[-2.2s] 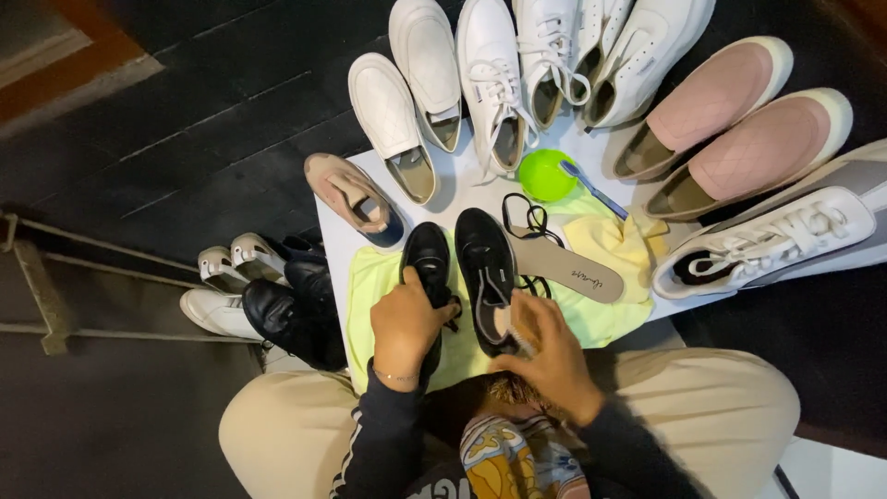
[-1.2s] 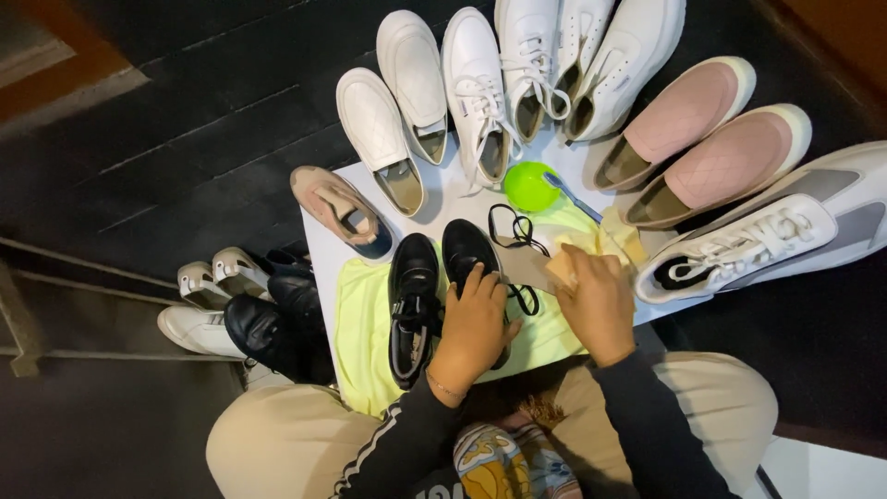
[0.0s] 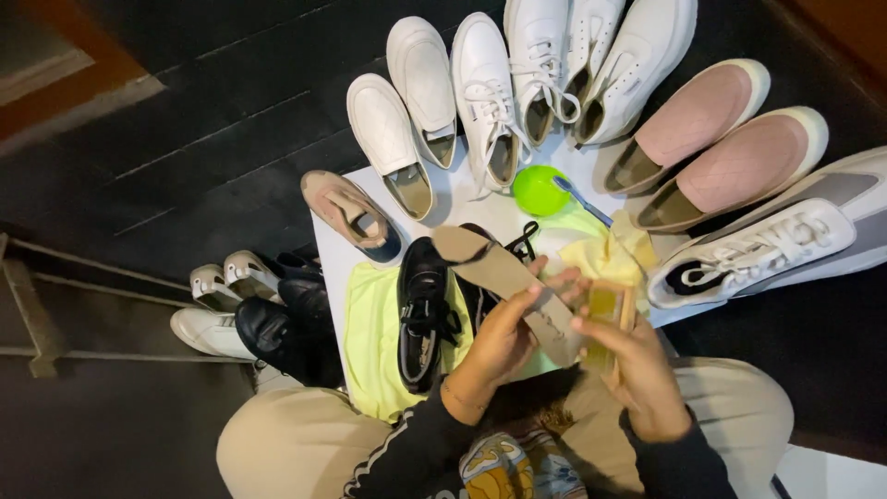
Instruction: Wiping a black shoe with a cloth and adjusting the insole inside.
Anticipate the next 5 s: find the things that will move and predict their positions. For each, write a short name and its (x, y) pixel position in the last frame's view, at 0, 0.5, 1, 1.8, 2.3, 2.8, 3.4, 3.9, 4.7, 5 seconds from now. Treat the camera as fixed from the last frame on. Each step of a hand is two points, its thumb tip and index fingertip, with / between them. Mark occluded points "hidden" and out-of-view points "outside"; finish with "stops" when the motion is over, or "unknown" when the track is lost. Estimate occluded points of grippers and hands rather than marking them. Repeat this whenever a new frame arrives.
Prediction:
beige insole: (510, 287) (555, 336) (541, 324) (530, 326) (529, 319) (490, 268) (461, 262) (482, 273) (474, 265) (474, 270)
wooden shoe brush: (610, 326) (625, 310) (621, 264) (562, 283) (569, 260) (517, 269) (511, 286) (556, 258) (600, 246) (572, 252)
left hand: (537, 285)/(557, 263) (564, 305)/(539, 277) (530, 278)/(567, 340) (518, 269)/(566, 305) (514, 279)/(553, 332) (462, 255)/(506, 235) (433, 273)/(470, 219) (487, 265)/(516, 240) (428, 255)/(511, 233) (430, 250)/(502, 240)
right hand: (574, 321)/(584, 293) (619, 320)/(640, 278) (606, 275)/(606, 240) (578, 292)/(565, 261) (570, 279)/(552, 266) (507, 291)/(499, 263) (510, 311)/(503, 269) (562, 276)/(530, 256) (589, 261)/(586, 237) (575, 271)/(570, 245)

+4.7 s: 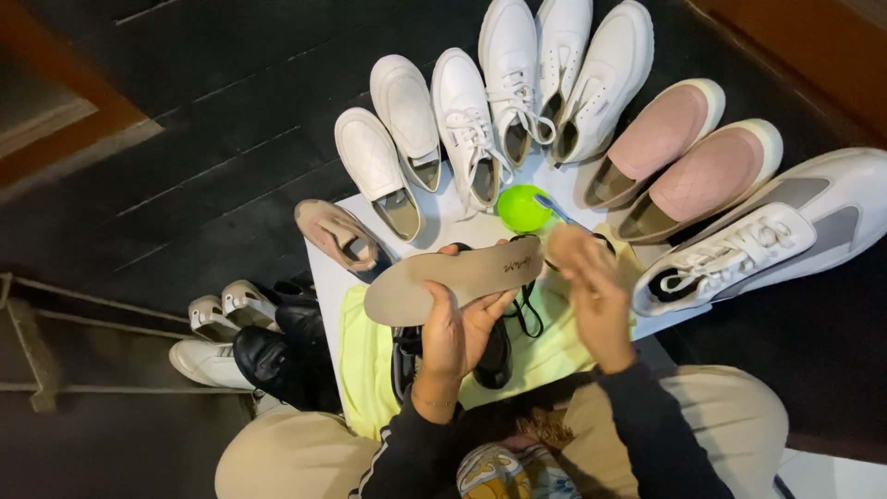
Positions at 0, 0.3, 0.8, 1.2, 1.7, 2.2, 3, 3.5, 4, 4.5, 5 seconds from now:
beige insole: (455, 279) (455, 284) (444, 318) (447, 307) (455, 318) (419, 299) (434, 288) (467, 291) (486, 264) (483, 268) (491, 242)
wooden shoe brush: (575, 255) (550, 263) (525, 284) (563, 276) (531, 291) (581, 263) (578, 275) (556, 302) stops
black shoe without laces: (492, 353) (492, 353) (492, 353) (492, 353) (492, 353) (492, 353) (492, 353) (492, 353) (465, 310) (466, 309) (474, 288)
left hand: (411, 272)/(489, 247) (412, 267)/(482, 255) (512, 303)/(442, 290) (497, 297)/(436, 290) (515, 306)/(456, 290) (484, 289)/(441, 273) (490, 292)/(465, 275) (516, 319)/(496, 278) (479, 331)/(473, 292) (477, 317)/(474, 301) (465, 287)/(461, 282)
right hand: (565, 270)/(560, 248) (553, 280)/(545, 256) (535, 301)/(526, 279) (553, 293)/(552, 267) (544, 299)/(523, 292) (568, 278)/(565, 257) (565, 288)/(574, 261) (526, 313)/(527, 265) (482, 317)/(521, 263) (484, 322)/(505, 271) (497, 294)/(513, 249)

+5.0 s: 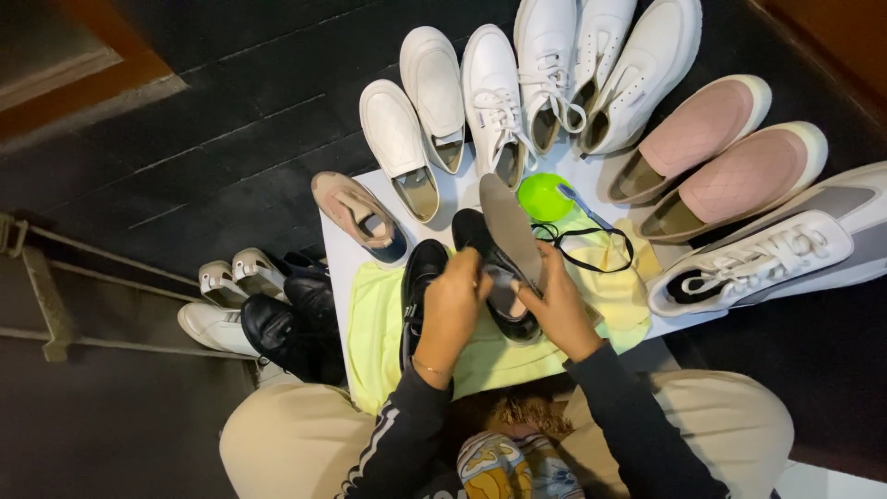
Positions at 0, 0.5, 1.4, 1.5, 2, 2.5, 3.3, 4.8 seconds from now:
beige insole: (513, 231) (541, 239) (510, 286) (509, 287) (507, 281) (500, 271) (502, 288) (513, 298)
black shoe without laces: (496, 277) (505, 279) (491, 274) (488, 274) (481, 270) stops
left hand: (481, 275)/(477, 270) (484, 256)/(492, 265) (486, 277)/(498, 228) (487, 277)/(497, 230) (481, 275)/(496, 228) (481, 274)/(494, 228) (480, 278)/(488, 223) (488, 274)/(491, 223)
right hand: (514, 285)/(534, 240) (548, 278)/(573, 253) (512, 316)/(530, 293) (507, 307)/(519, 282) (515, 310)/(519, 313) (502, 296)/(511, 305) (510, 305)/(523, 285) (519, 333)/(523, 309)

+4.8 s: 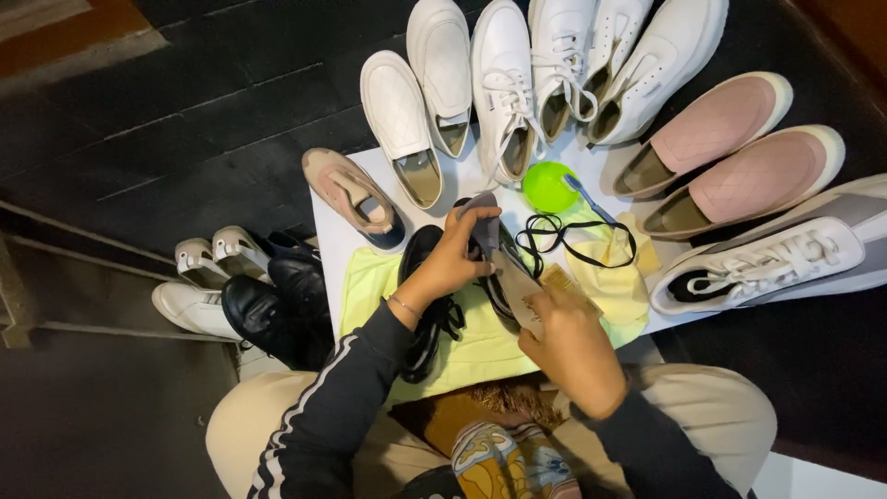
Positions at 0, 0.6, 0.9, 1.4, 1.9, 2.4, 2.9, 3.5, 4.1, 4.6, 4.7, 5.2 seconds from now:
beige insole: (520, 292) (506, 282) (507, 268) (502, 268) (507, 274) (514, 283) hidden hidden hidden hidden hidden hidden
black shoe without laces: (496, 263) (496, 261) (495, 260) (492, 264) (489, 263) (502, 262) (508, 260) (510, 265) (502, 261) (484, 227) (483, 228) (508, 256)
loose black shoelace: (568, 238) (568, 238) (568, 238) (568, 238) (568, 238) (568, 238) (568, 238) (568, 238) (568, 238) (565, 237) (567, 237) (590, 235)
left hand: (496, 267)/(501, 213) (495, 265)/(500, 212) (496, 264)/(500, 212) (495, 266)/(501, 215) (488, 267)/(499, 218) (494, 264)/(490, 228) (500, 275)/(517, 227) (508, 287)/(527, 276) (489, 276)/(510, 277) (457, 251)/(482, 242) (457, 250)/(478, 241) (491, 274)/(508, 269)
right hand: (525, 329)/(529, 304) (509, 302)/(517, 297) (499, 286)/(508, 289) (505, 298)/(515, 301) (511, 284)/(514, 293) (525, 280)/(522, 266) (536, 284)/(538, 264) (531, 286)/(532, 263) (538, 267)/(534, 248) (517, 295)/(508, 292) (526, 285)/(523, 282) (716, 229)/(718, 204)

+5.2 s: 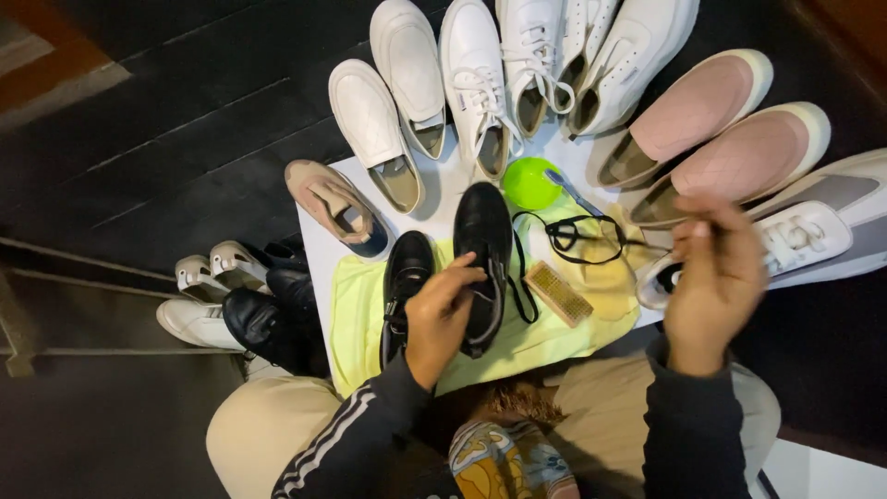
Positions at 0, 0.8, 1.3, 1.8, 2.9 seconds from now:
black shoe without laces: (481, 268) (482, 286) stops
left hand: (466, 286)/(481, 282) (481, 282)/(481, 270) (486, 276)/(485, 273) (488, 269)/(484, 268) (479, 258)/(475, 261)
right hand: (692, 231)/(692, 206) (518, 268)/(513, 261) (516, 252)/(510, 251) (508, 253)/(502, 254) (492, 285)/(478, 257)

